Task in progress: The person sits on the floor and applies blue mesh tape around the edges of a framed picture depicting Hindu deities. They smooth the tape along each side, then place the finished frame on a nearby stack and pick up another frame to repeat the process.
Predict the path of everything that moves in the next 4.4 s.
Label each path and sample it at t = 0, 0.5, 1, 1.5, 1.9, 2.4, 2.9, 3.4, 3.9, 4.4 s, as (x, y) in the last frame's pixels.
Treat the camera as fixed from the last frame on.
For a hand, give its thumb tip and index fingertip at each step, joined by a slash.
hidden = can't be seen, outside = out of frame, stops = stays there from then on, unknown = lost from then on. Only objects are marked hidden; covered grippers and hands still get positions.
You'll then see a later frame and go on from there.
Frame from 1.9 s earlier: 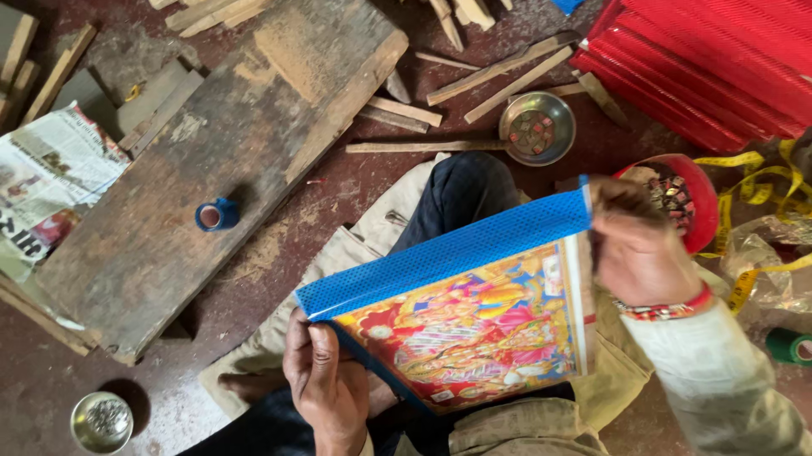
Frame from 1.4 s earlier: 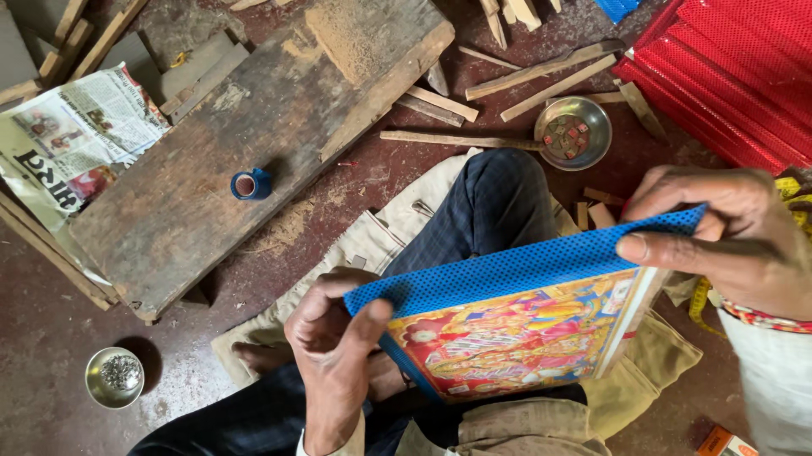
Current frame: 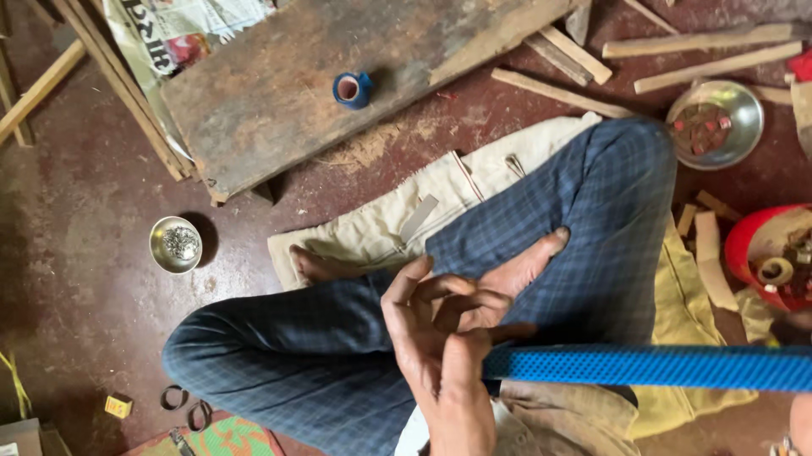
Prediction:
framed picture of Hindu deities: (647, 370) (635, 371) (643, 351) (688, 355) (689, 356) (704, 361) (581, 324) (729, 364) (747, 357) (707, 358)
left hand: (472, 334)/(431, 271) (454, 333)/(458, 302) (486, 343)/(467, 295) (676, 347)/(666, 291) (663, 344)/(608, 287) (697, 345)/(667, 295) (469, 335)/(456, 291) (779, 335)/outside (772, 330)/(810, 285) (691, 341)/(779, 294)

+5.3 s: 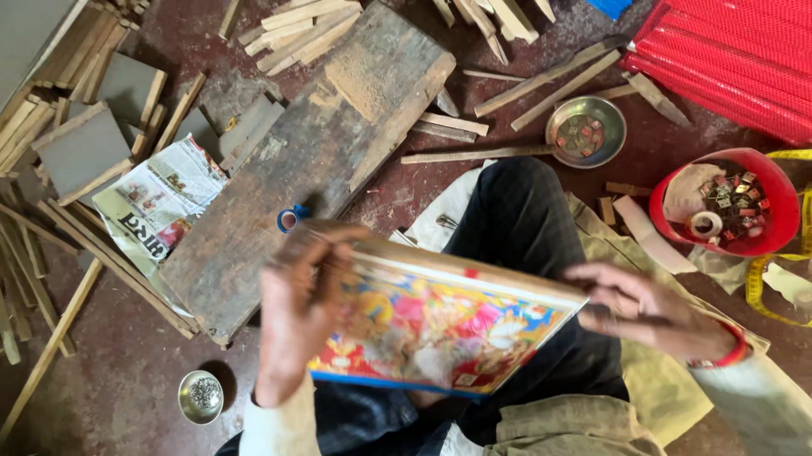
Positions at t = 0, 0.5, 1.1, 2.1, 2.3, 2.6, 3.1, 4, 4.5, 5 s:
framed picture of Hindu deities: (431, 323) (538, 286) (535, 291) (548, 246) (551, 249) (548, 249) (552, 249) (554, 252) (553, 253) (548, 255)
left hand: (341, 247)/(359, 223) (408, 245)/(410, 239) (411, 244)/(415, 235) (459, 306)/(443, 285) (470, 225)/(444, 194) (479, 193)/(468, 173) (479, 195)/(469, 172) (482, 185)/(474, 152) (475, 179)/(469, 147) (473, 178)/(464, 141)
right hand: (585, 316)/(565, 270) (612, 175)/(595, 170) (613, 175)/(603, 171) (653, 165)/(659, 138) (649, 170)/(661, 138) (647, 172)/(662, 140) (646, 171)/(654, 143) (648, 172)/(649, 150) (644, 170)/(645, 147) (638, 168)/(636, 147)

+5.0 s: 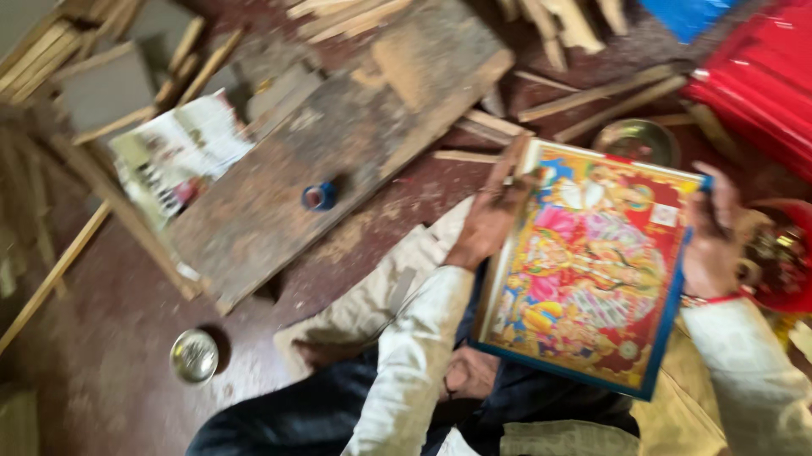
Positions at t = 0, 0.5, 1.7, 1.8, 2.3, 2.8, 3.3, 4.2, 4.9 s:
framed picture of Hindu deities: (587, 269) (600, 255) (592, 319) (595, 309) (579, 298) stops
roll of blue mesh tape: (317, 196) (317, 196) (317, 196) (317, 196) (347, 197) (463, 266) (472, 283) (416, 255) (418, 260)
left hand: (528, 179)/(521, 139) (531, 168)/(527, 121) (397, 219)/(392, 194) (337, 228)/(327, 204) (352, 212)/(344, 199) (471, 291)/(463, 267) (470, 295)/(469, 276) (444, 261)/(419, 271) (450, 263)/(424, 274)
right hand: (700, 193)/(701, 171) (721, 203)/(723, 186) (687, 226)/(697, 194) (676, 206)/(687, 176) (512, 251)/(510, 206) (503, 266)/(494, 226) (550, 251)/(563, 204) (676, 176)/(742, 105) (667, 183)/(741, 106)

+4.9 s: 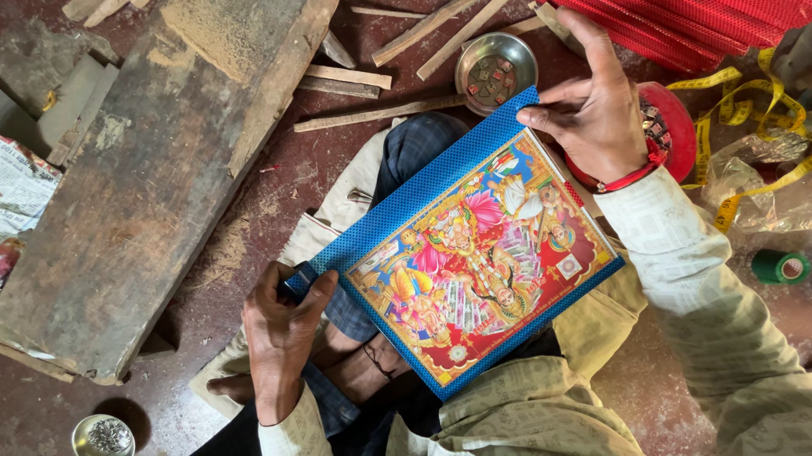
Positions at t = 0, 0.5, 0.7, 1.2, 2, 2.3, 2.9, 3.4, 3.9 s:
right hand: (522, 119)/(566, 18) (516, 118)/(565, 26) (513, 119)/(552, 34) (515, 118)/(545, 39) (516, 120)/(548, 41) (515, 118)/(545, 42) (516, 128)/(557, 28) (522, 121)/(535, 47) (521, 115)/(495, 108)

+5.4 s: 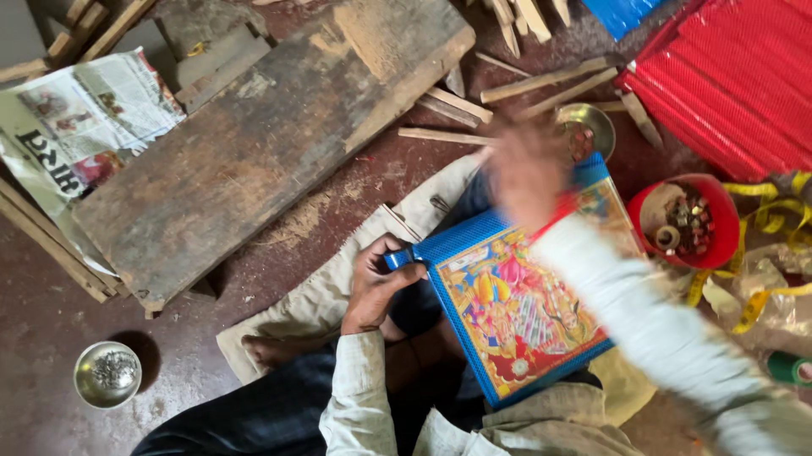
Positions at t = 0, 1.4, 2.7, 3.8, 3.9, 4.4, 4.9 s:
framed picture of Hindu deities: (533, 289) (551, 289) (568, 300) stops
roll of blue mesh tape: (398, 258) (405, 239) (393, 237) (403, 245) (406, 243) (396, 217) (372, 253)
left hand: (421, 267)/(408, 260) (426, 253)/(419, 250) (421, 242)/(389, 203) (430, 272)/(426, 258) (434, 262)/(428, 253) (414, 280)/(416, 266) (376, 276)/(354, 243)
right hand: (494, 151)/(496, 132) (609, 155)/(616, 136) (427, 241)/(399, 201) (422, 252)/(373, 193) (424, 250)/(374, 191) (412, 229)/(374, 161) (396, 249)/(344, 183)

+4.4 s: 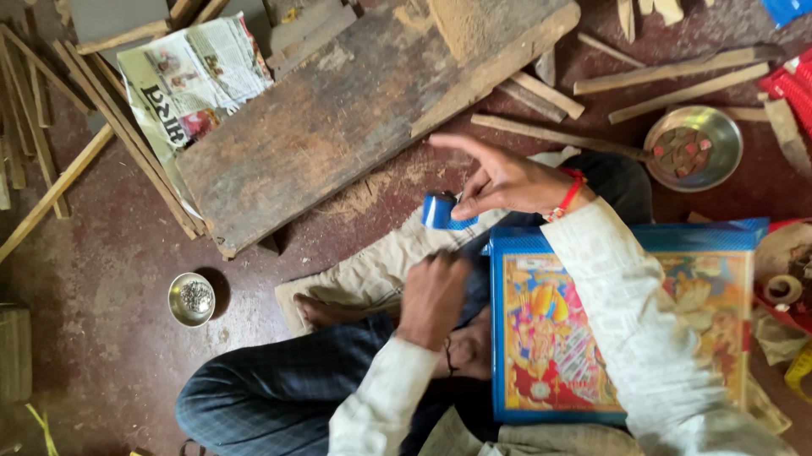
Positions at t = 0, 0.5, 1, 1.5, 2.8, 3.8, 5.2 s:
framed picture of Hindu deities: (622, 326) (622, 326) (622, 326) (619, 325) (611, 339) (597, 383) (547, 381)
roll of blue mesh tape: (439, 212) (406, 245) (316, 178) (317, 166) stops
left hand: (454, 275)/(459, 261) (413, 266)/(397, 230) (334, 188)/(318, 172) (480, 253)/(487, 249) (472, 282)/(472, 284) (420, 324)/(424, 301) (626, 419)/(631, 399)
right hand: (458, 225)/(431, 149) (438, 243)/(397, 169) (544, 208)/(554, 140) (742, 260)/(743, 248) outside/(795, 289) (753, 356)/(741, 358) (769, 327)/(758, 323)

